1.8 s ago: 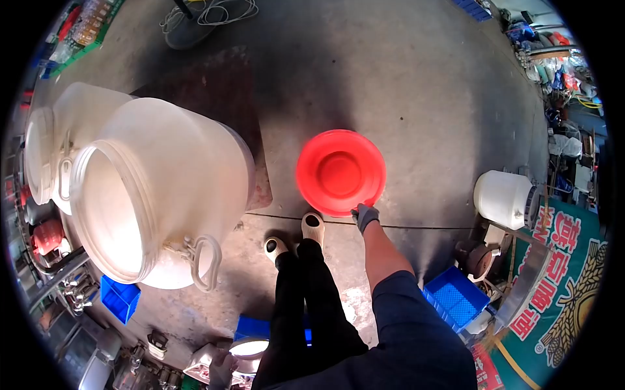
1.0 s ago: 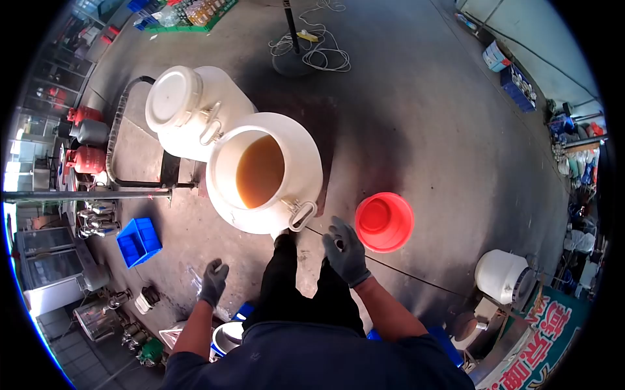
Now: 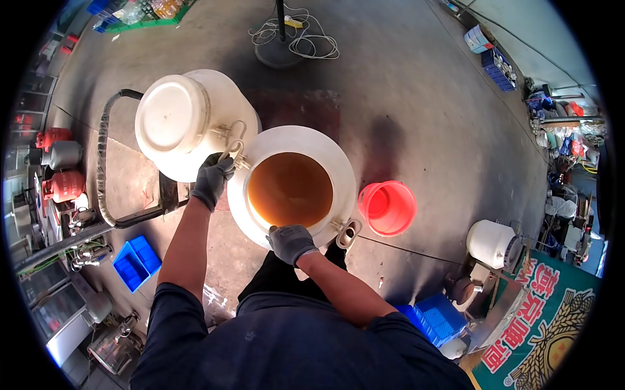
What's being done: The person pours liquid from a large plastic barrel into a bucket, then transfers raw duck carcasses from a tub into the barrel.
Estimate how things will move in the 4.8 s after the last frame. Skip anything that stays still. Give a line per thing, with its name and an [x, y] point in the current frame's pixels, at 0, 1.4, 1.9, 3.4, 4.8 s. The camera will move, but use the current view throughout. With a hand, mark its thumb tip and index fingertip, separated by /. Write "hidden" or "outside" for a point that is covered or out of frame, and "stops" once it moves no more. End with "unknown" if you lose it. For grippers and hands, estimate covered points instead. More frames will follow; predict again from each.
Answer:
open white plastic barrel: [291, 188] [347, 220] [368, 217] [355, 215] [323, 205]
left hand: [232, 157]/[232, 152] [366, 247]/[358, 251] [387, 238]/[381, 243] [277, 181]/[291, 185] [245, 179]/[253, 181]
right hand: [269, 237]/[277, 237] [375, 278]/[368, 266] [401, 231]/[386, 233] [406, 234]/[406, 229] [389, 215]/[384, 209]

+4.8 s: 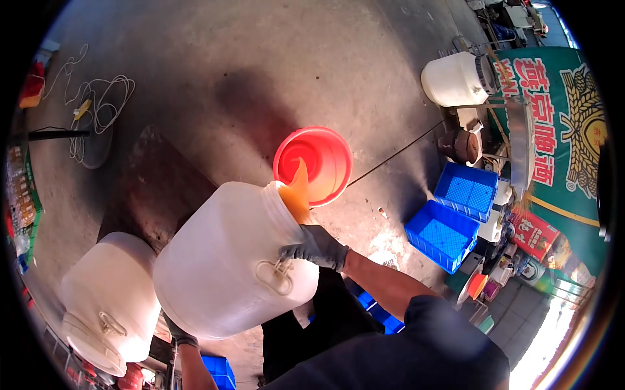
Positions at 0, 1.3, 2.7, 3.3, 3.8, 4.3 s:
open white plastic barrel: [236, 258] [245, 253] [248, 247] stops
right hand: [283, 253]/[278, 234] [291, 236]/[290, 210] [294, 213]/[294, 191] [292, 207]/[293, 194] [282, 203]/[282, 190] [285, 201]/[288, 193]

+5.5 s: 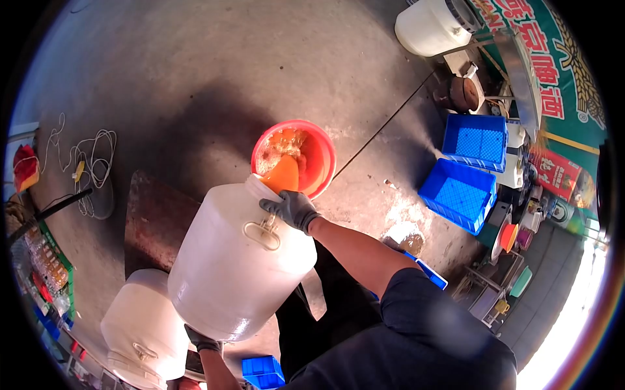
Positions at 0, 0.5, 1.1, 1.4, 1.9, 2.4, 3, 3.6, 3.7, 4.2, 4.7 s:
open white plastic barrel: [242, 258] [242, 258] [242, 257] [242, 258] [242, 258] [244, 258] [240, 260] [225, 271] [218, 273] [160, 344] [193, 363]

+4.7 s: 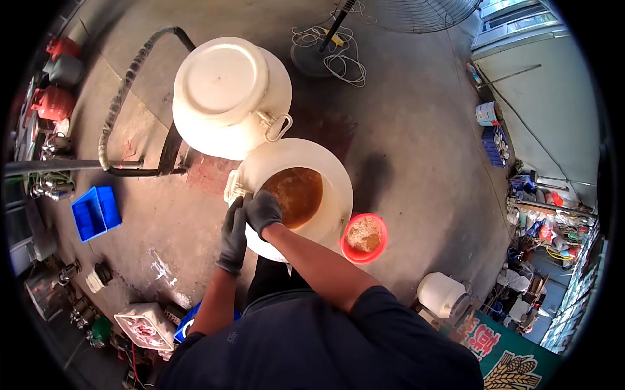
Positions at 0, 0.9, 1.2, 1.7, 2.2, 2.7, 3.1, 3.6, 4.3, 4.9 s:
open white plastic barrel: [293, 199] [288, 196] [289, 195] [290, 194] [292, 199] [293, 200] [317, 189] [341, 172] [342, 156] [336, 157]
left hand: [242, 212]/[239, 201] [237, 300]/[233, 292] [232, 330]/[234, 328] [222, 313]/[226, 314] [233, 182]/[226, 179] [250, 195]/[250, 193] [278, 215]/[277, 214] [325, 204]/[322, 201] [324, 179]/[320, 175] [311, 186]/[306, 180]
right hand: [246, 195]/[255, 202] [340, 216]/[342, 219] [344, 214]/[342, 214] [349, 223]/[348, 217] [349, 224]/[349, 226] [354, 214]/[350, 219] [374, 167]/[376, 173] [393, 143]/[395, 151] [395, 129]/[396, 135] [398, 131]/[397, 134]

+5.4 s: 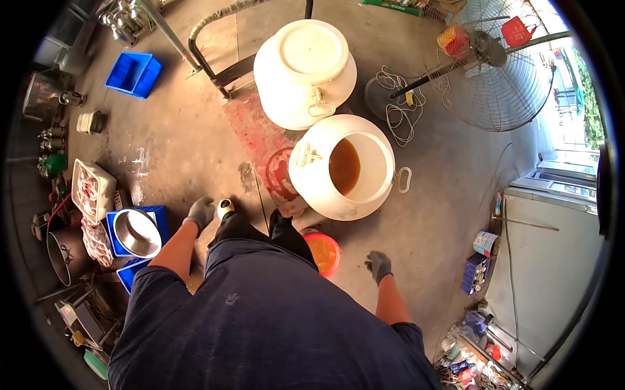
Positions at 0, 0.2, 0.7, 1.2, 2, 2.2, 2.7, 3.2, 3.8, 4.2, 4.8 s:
white rectangular plastic tub: [93, 189] [93, 189] [93, 189] [93, 189] [93, 189] [93, 189] [93, 189] [93, 189] [94, 184] [94, 170] [94, 159]
left hand: [213, 205]/[212, 201] [190, 229]/[190, 223] [142, 234]/[143, 228] [189, 310]/[190, 307] [107, 231]/[110, 231] [92, 223]/[95, 224] [111, 207]/[114, 207] [98, 200]/[102, 206] [101, 196]/[103, 198] [104, 158]/[105, 157] [106, 158]/[108, 157]
right hand: [371, 252]/[371, 251] [344, 279]/[343, 279] [314, 220]/[318, 217] [281, 210]/[281, 215] [162, 112]/[162, 113] [134, 103]/[138, 105] [98, 76]/[99, 78] [113, 73]/[117, 73] [127, 65]/[132, 66] [128, 72]/[127, 70] [94, 128]/[98, 127]

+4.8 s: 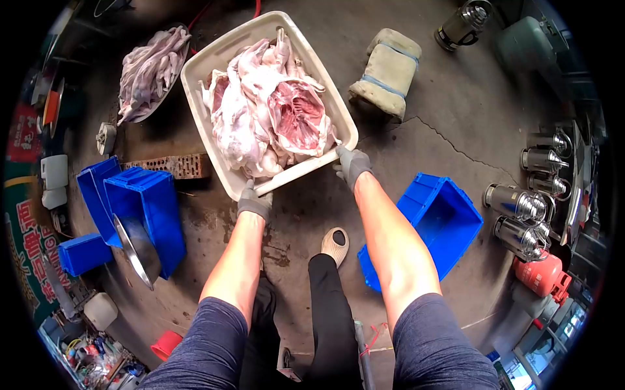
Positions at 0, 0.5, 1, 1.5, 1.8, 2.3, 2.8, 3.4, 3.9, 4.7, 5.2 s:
white rectangular plastic tub: [269, 105] [264, 132] [260, 204] [254, 256] [247, 270] [231, 289] [218, 296] [206, 320] stops
raw duck carcass: [237, 122] [237, 122] [237, 122] [237, 122] [237, 122] [237, 122] [237, 122] [237, 122] [196, 322] [189, 318] [197, 318]
raw duck carcass: [290, 102] [290, 102] [290, 102] [290, 102] [290, 102] [290, 102] [290, 102] [290, 102] [201, 332] [202, 334] [194, 342]
left hand: [249, 179]/[255, 177] [225, 206]/[233, 206] [211, 260]/[212, 259] [201, 282]/[202, 283] [189, 271]/[192, 274] [175, 284]/[179, 286] [162, 294]/[161, 292] [190, 337]/[194, 332] [218, 332]/[221, 321] [188, 319]/[194, 311] [214, 327]/[222, 326]
right hand: [337, 147]/[337, 154] [304, 198]/[304, 199] [273, 279]/[272, 279] [249, 320]/[249, 320] [227, 332]/[226, 328] [207, 335]/[208, 330] [185, 329]/[186, 326] [196, 346]/[200, 344] [219, 339]/[224, 338] [220, 335]/[223, 333] [201, 346]/[205, 343]

